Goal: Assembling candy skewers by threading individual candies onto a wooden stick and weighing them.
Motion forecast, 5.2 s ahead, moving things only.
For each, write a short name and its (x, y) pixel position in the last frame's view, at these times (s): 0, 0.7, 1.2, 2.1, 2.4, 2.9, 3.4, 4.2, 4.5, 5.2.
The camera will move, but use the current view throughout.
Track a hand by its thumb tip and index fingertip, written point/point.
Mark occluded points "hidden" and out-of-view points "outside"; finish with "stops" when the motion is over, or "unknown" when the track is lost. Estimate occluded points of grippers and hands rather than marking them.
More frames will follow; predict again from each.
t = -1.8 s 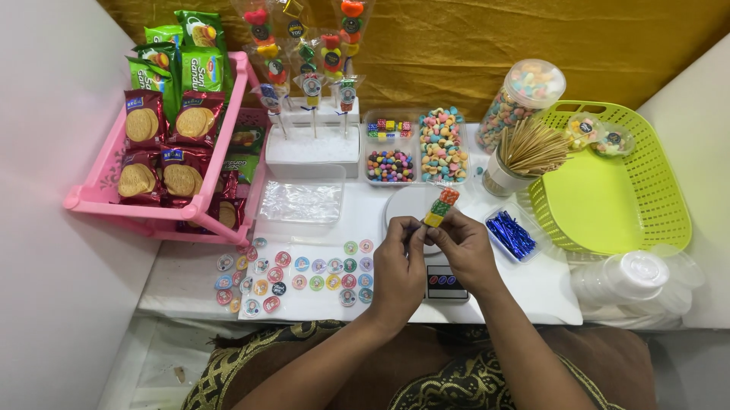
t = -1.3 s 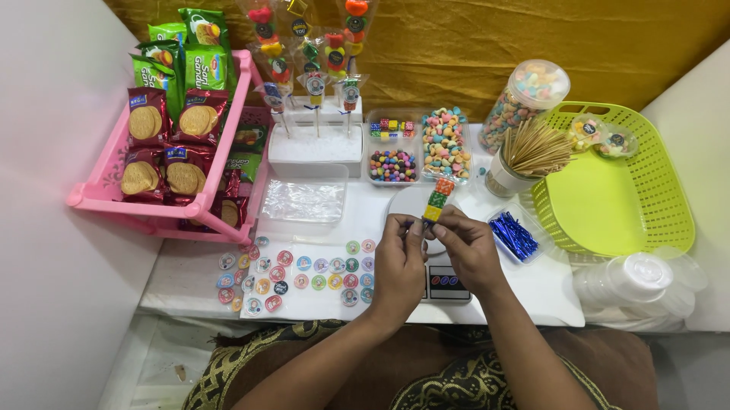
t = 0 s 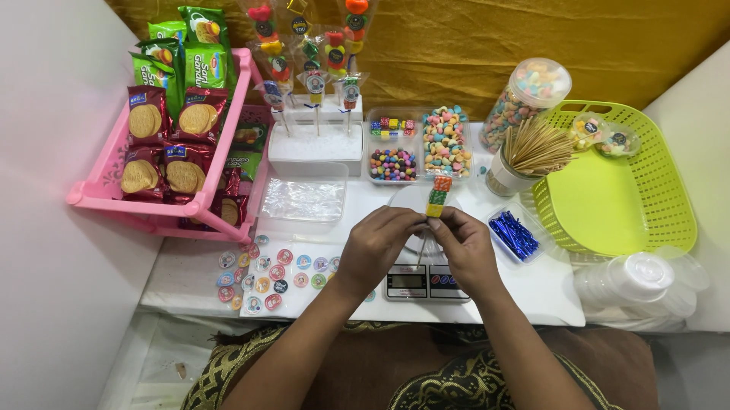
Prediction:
wrapped dice candy skewer: (436, 205) (426, 197) (424, 196) (424, 193) (423, 194) (421, 195) (423, 198) (413, 197) (384, 180) (383, 180)
blue twist tie: (427, 221) (416, 209) (417, 212) (417, 209) (412, 208) (417, 210) (417, 213) (397, 201) (389, 196) (386, 197)
left hand: (418, 220)/(424, 218) (410, 205)/(414, 209) (408, 208)/(412, 208) (411, 206)/(412, 205) (412, 204)/(410, 211) (406, 207)/(409, 208) (411, 209)/(411, 217) (412, 202)/(407, 185) (380, 184)/(378, 170) (377, 184)/(376, 173)
right hand: (428, 220)/(419, 218) (422, 210)/(415, 211) (423, 210)/(414, 211) (422, 208)/(415, 209) (420, 208)/(413, 209) (423, 210)/(412, 211) (421, 209)/(417, 209) (413, 214)/(407, 212) (429, 230)/(429, 232) (442, 274)/(446, 276)

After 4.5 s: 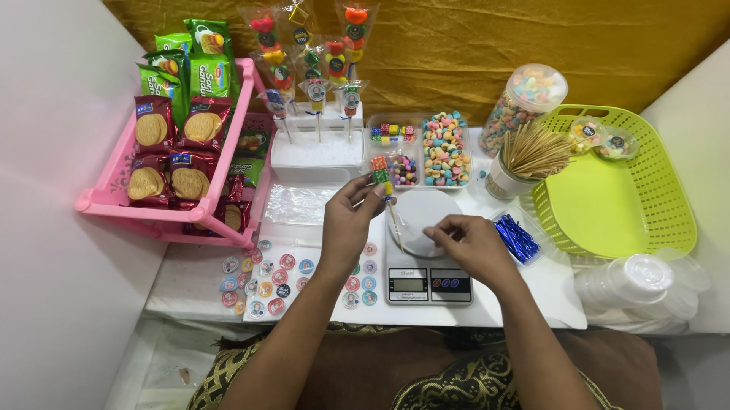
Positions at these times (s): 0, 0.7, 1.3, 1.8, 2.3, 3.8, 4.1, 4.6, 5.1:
wrapped dice candy skewer: (384, 183) (384, 184) (381, 187) (403, 204) (426, 201) (429, 214) stops
blue twist tie: (390, 199) (387, 201) (390, 203) (416, 213) (439, 209) (442, 220) stops
left hand: (381, 187)/(379, 174) (378, 188)/(377, 177) (381, 189)/(376, 180) (406, 207)/(396, 198) (398, 202)/(399, 199) (378, 196)/(378, 190) stops
right hand: (430, 233)/(430, 234) (443, 277)/(447, 279) (446, 254)/(448, 255) (423, 231)/(424, 210) (446, 216)/(446, 207) (475, 216)/(476, 197) (473, 218)/(474, 199) (455, 241)/(465, 189) (435, 280)/(443, 192)

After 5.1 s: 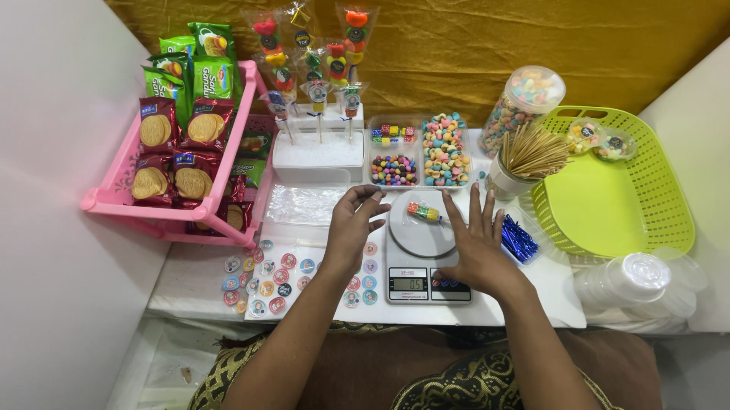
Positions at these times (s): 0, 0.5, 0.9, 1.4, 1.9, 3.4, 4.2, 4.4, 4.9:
left hand: (379, 196)/(378, 190) (360, 184)/(363, 180) (346, 253)/(346, 252) (331, 261)/(334, 261) (327, 265)/(336, 260) (413, 222)/(387, 201) (433, 228)/(423, 195) (439, 236)/(432, 195) (440, 237)/(433, 196)
right hand: (436, 280)/(443, 192) (437, 277)/(428, 212) (433, 268)/(422, 214) (442, 245)/(437, 209) (438, 237)/(433, 211) (421, 229)/(445, 189) (445, 209)/(443, 198) (439, 214)/(441, 207) (436, 214)/(438, 208)

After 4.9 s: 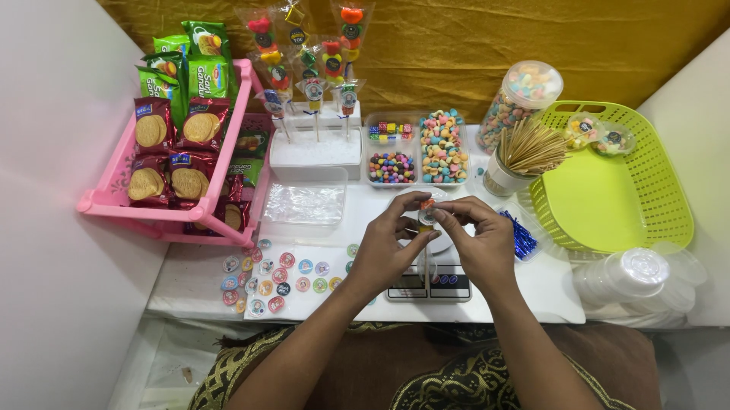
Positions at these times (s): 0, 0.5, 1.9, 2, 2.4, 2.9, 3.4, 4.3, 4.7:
left hand: (437, 234)/(430, 193) (436, 233)/(429, 194) (422, 220)/(429, 194) (422, 220)/(430, 196) (419, 218)/(425, 186) (414, 214)/(416, 183) (414, 215)/(413, 184) (411, 217)/(412, 192) (412, 217)/(413, 192)

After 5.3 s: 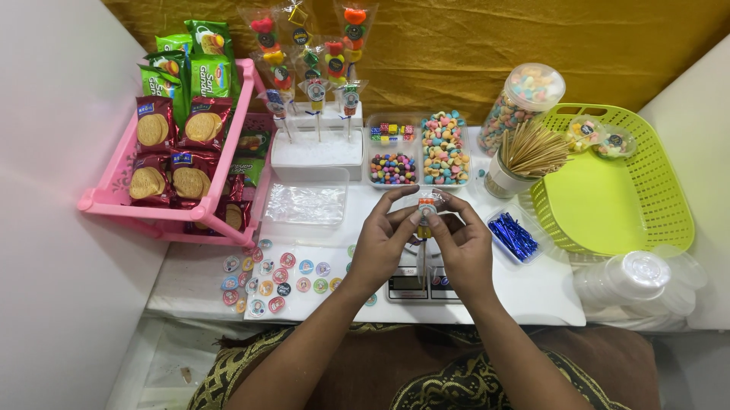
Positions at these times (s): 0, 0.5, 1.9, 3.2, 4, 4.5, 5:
wrapped dice candy skewer: (425, 223) (426, 224) (404, 204) (303, 133) (277, 113) (271, 115) (275, 118)
blue twist tie: hidden hidden (405, 223) (307, 149) hidden hidden hidden
round pale cartoon sticker: (427, 213) (428, 215) (403, 194) (300, 126) (275, 107) (269, 110) (273, 113)
left hand: (419, 216)/(420, 188) (419, 216)/(421, 187) (397, 196)/(394, 169) (320, 155)/(315, 147) (290, 135)/(284, 125) (284, 137)/(281, 126) (289, 141)/(289, 133)
right hand: (430, 216)/(434, 196) (438, 218)/(439, 202) (410, 239)/(406, 215) (404, 235)/(400, 226) (402, 234)/(397, 228) stops

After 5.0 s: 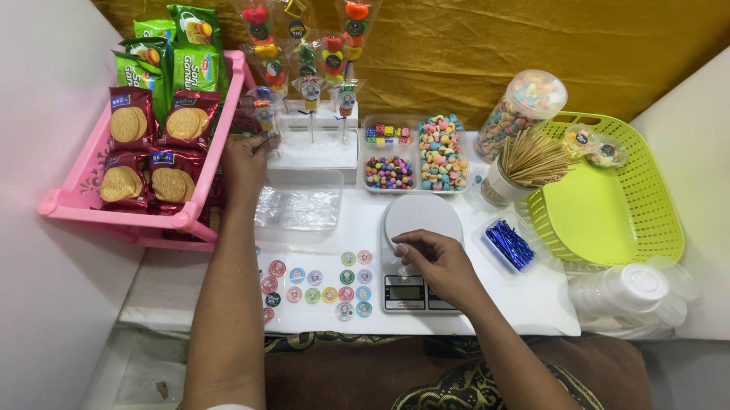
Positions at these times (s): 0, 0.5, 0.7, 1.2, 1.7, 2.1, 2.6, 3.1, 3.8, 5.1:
bare wooden stick: hidden hidden hidden hidden hidden hidden (545, 172) (582, 185) (511, 154) (465, 183)
left hand: (280, 142)/(281, 134) (277, 147)/(280, 143) (278, 145)/(282, 141) (283, 154)/(264, 135) (307, 169)/(299, 175) (358, 186)/(353, 186) (371, 202)/(368, 192) (377, 197)/(372, 179) (374, 144)/(382, 145) (403, 153)/(408, 142)
right hand: (399, 246)/(393, 240) (398, 247)/(391, 241) (398, 247)/(391, 241) (401, 247)/(396, 240) (473, 212)/(467, 199) (530, 192)/(531, 181) (545, 182)/(549, 172) (606, 186)/(608, 189) (504, 201)/(509, 189) (451, 219)/(452, 199)

